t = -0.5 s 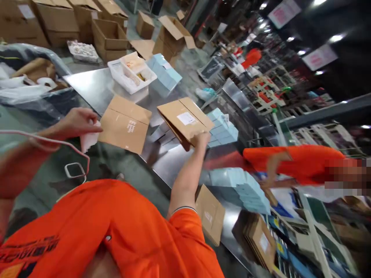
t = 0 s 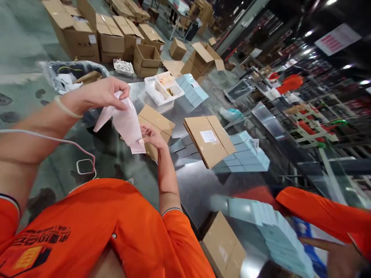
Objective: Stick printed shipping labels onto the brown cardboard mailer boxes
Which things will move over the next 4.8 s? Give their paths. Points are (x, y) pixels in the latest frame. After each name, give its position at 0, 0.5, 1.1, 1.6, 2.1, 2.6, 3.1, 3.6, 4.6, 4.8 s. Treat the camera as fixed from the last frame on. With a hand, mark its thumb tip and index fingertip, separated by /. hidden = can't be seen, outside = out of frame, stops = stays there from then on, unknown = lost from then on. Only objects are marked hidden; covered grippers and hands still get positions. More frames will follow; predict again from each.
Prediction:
white label backing strip: (121, 117) (100, 101) (90, 66) hidden hidden hidden hidden hidden hidden hidden
printed shipping label: (138, 145) (117, 146) (121, 113) (129, 106) (128, 110) (158, 131) (170, 163) (173, 171) (173, 160) (177, 163)
left hand: (127, 109)/(118, 99) (105, 81)/(94, 73) (82, 48)/(71, 41) unknown
right hand: (134, 142)/(136, 129) (112, 129)/(116, 128) (123, 103)/(126, 106) (139, 103)/(140, 106) (148, 119)/(154, 124) (156, 142)/(159, 146) (163, 172)/(166, 176) (164, 179)/(167, 183) (189, 170)/(187, 172) (194, 172)/(190, 174)

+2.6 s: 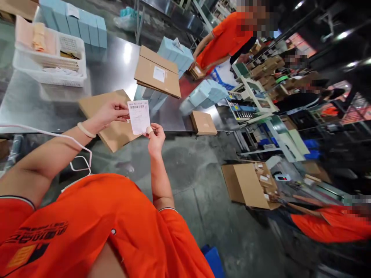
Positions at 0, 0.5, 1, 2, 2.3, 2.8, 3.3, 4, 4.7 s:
printed shipping label: (139, 117) (168, 126) (174, 127) (167, 121) (171, 120) (196, 125) (212, 147) (186, 119) (188, 111)
left hand: (131, 112)/(127, 110) (163, 122)/(163, 118) (170, 122)/(171, 118) (166, 116)/(166, 112) (171, 115)/(171, 112) unknown
right hand: (148, 126)/(151, 125) (171, 135)/(173, 135) (175, 137)/(177, 136) (180, 115)/(179, 118) (185, 114)/(182, 117) (201, 120)/(204, 119) (218, 141)/(222, 143) (194, 113)/(192, 113) (192, 99)/(188, 99)

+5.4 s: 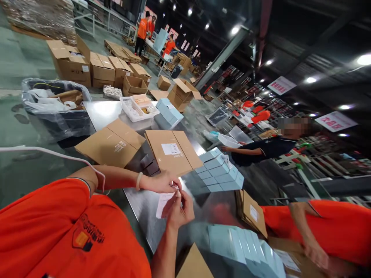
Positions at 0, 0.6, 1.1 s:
printed shipping label: (166, 204) (179, 204) (177, 195)
left hand: (175, 191)/(178, 193) (186, 197)/(180, 197) unknown
right hand: (179, 191)/(179, 191) (185, 194)/(182, 196) (186, 186)/(200, 185)

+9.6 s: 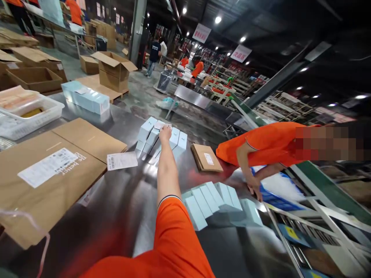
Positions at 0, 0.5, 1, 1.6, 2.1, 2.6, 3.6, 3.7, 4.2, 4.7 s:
printed shipping label: (161, 126) (161, 126) outside outside outside outside hidden hidden hidden outside
right hand: (165, 132)/(162, 131) (161, 127)/(160, 125) outside outside unknown

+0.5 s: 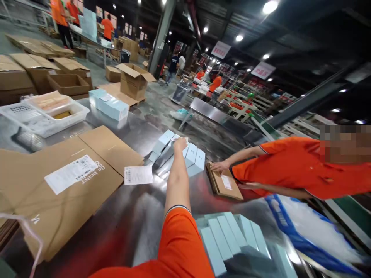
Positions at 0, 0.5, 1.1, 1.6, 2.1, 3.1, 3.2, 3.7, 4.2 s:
printed shipping label: (177, 139) (23, 139) outside outside outside outside outside outside outside
printed shipping label: hidden hidden hidden hidden (14, 85) outside outside outside outside
right hand: (178, 140)/(176, 138) (33, 163)/(17, 160) outside unknown

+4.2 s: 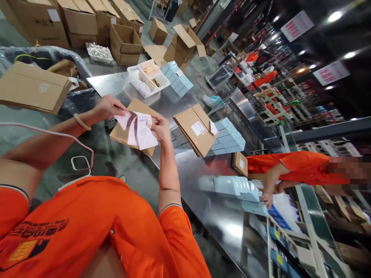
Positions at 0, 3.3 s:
right hand: (143, 122)/(146, 118) (140, 134)/(137, 129)

